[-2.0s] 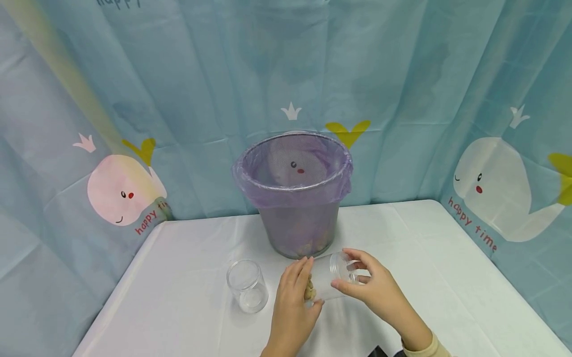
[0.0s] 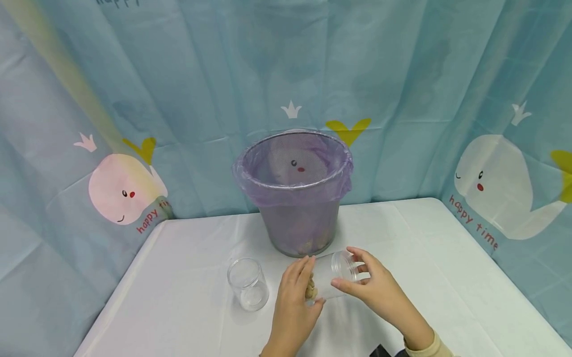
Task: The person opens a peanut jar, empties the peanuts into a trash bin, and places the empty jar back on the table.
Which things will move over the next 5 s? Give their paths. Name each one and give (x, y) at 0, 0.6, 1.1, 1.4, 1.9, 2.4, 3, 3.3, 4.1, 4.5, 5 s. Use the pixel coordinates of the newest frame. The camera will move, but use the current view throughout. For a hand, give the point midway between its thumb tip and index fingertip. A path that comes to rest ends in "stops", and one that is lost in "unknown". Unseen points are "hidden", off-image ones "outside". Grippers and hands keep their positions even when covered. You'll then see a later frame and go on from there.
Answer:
clear plastic peanut jar: (328, 276) (328, 276) (327, 276) (327, 276) (325, 278) (323, 281) (317, 277) (313, 274) stops
clear round jar lid: (351, 269) (351, 270) (351, 269) (351, 270) (350, 272) (357, 272) (367, 273) (369, 274) (368, 278) (367, 282) (368, 285)
left hand: (315, 282) (314, 283) (313, 284) (313, 285) (313, 286) (311, 288) (304, 284) (298, 281) (297, 280) unknown
right hand: (335, 265) (335, 264) (334, 264) (334, 266) (334, 271) (343, 271) (353, 271) (355, 271) (358, 280) (358, 283) (360, 285)

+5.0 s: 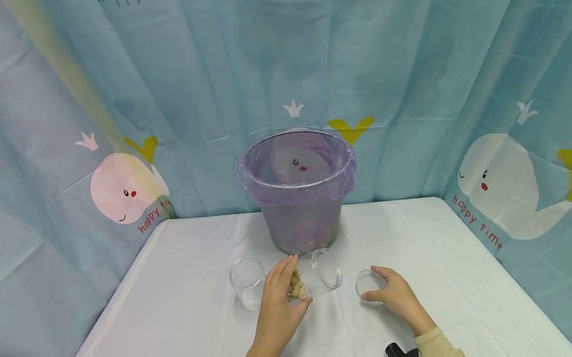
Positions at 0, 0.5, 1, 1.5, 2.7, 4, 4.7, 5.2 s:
clear plastic peanut jar: (314, 274) (314, 275) (312, 270) (303, 259) (251, 190) (265, 132) (273, 141) hidden
right hand: (363, 285) (362, 286) (361, 280) (364, 237) (357, 143) (342, 127) (342, 139) unknown

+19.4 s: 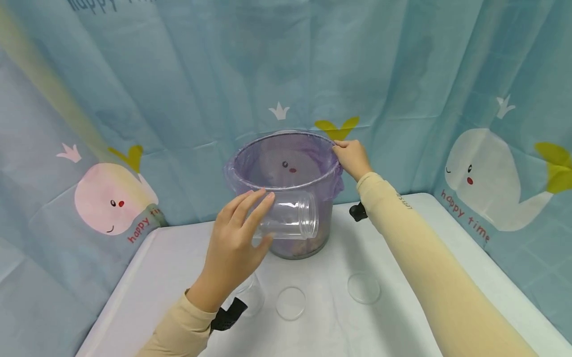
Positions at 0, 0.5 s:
clear plastic peanut jar: (285, 215) (300, 236)
left hand: (265, 215) (281, 237)

